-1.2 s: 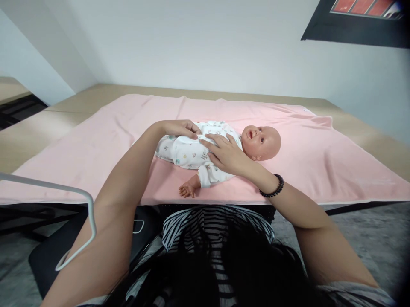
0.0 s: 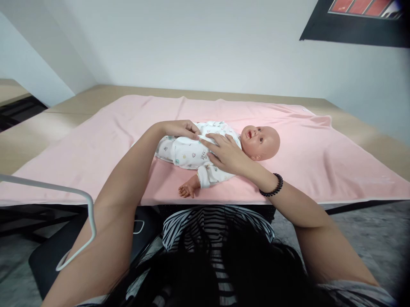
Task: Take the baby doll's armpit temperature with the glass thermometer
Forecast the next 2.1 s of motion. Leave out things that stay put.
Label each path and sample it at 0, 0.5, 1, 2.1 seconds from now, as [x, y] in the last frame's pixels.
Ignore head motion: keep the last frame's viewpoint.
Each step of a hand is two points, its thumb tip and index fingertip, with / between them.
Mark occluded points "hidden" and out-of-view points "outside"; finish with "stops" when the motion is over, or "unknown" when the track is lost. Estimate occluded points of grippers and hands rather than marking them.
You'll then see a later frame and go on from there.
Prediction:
left hand: [203, 144]/[191, 142] [200, 142]/[185, 138] [199, 142]/[183, 137] [202, 137]/[200, 127]
right hand: [210, 153]/[200, 140] [206, 153]/[207, 132] [205, 152]/[215, 128] [205, 153]/[210, 133]

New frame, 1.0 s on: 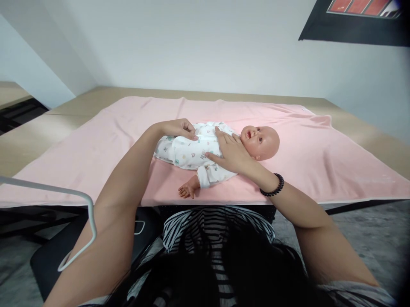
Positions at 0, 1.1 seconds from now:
left hand: [198, 142]/[183, 138] [202, 137]/[199, 128]

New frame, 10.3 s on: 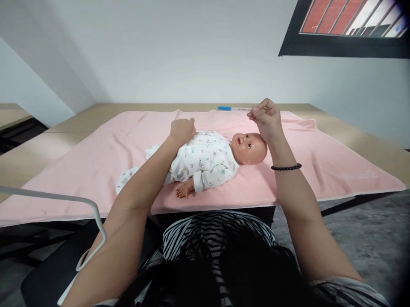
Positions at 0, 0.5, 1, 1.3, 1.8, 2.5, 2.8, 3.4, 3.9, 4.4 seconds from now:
clear thermometer with blue cap: [235, 109] [226, 118] stops
left hand: [195, 127]/[193, 126] [210, 127]/[212, 117] [207, 123]/[209, 119] stops
right hand: [253, 109]/[258, 112] [241, 119]/[245, 117] [239, 121]/[243, 116] [238, 120]/[242, 116] [238, 120]/[241, 120] [238, 121]/[241, 120] [237, 122]/[240, 118] [237, 123]/[241, 118] [237, 123]/[241, 118] [237, 120]/[240, 116]

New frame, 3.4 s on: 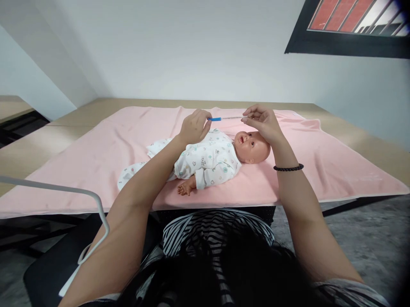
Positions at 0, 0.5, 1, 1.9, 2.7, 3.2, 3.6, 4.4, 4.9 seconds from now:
clear thermometer with blue cap: [227, 119] [227, 118] [227, 115] hidden hidden [239, 43] [227, 38] [213, 24] [208, 36]
left hand: [209, 123]/[211, 119] [210, 123]/[211, 120] [210, 121]/[210, 118] [123, 4]/outside unknown
right hand: [240, 121]/[244, 116] [240, 121]/[245, 116] [241, 118]/[244, 114] outside [328, 5]/[320, 10] [280, 9]/[279, 28] [267, 11]/[265, 27] [254, 26]/[257, 32] [242, 51]/[247, 44]

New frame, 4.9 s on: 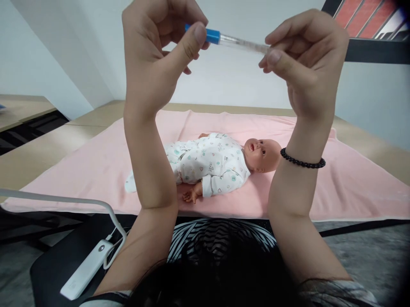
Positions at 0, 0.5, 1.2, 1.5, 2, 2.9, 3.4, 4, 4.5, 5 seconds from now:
clear thermometer with blue cap: [229, 41] [260, 121] hidden hidden hidden hidden hidden hidden hidden hidden
left hand: [212, 27]/[205, 35] [213, 52]/[213, 55] [230, 132]/[230, 126] [234, 156]/[236, 152] [233, 157]/[235, 151] [229, 155]/[235, 157] [225, 155]/[235, 156] [216, 151]/[219, 149] [217, 149]/[221, 147] [218, 153]/[221, 149]
right hand: [265, 56]/[269, 50] [277, 123]/[276, 122] [273, 136]/[271, 134] [264, 122]/[264, 118] [246, 131]/[249, 124] [243, 131]/[249, 125] [245, 130]/[250, 124] [230, 150]/[233, 146] [232, 154]/[232, 150] unknown

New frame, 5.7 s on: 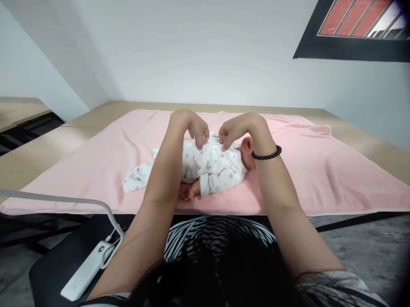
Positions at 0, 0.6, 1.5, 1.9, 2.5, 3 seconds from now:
left hand: [200, 151]/[201, 146] [200, 153]/[200, 147] [201, 154]/[198, 146] [203, 157]/[198, 146] [200, 150]/[198, 142] [191, 178]/[193, 174]

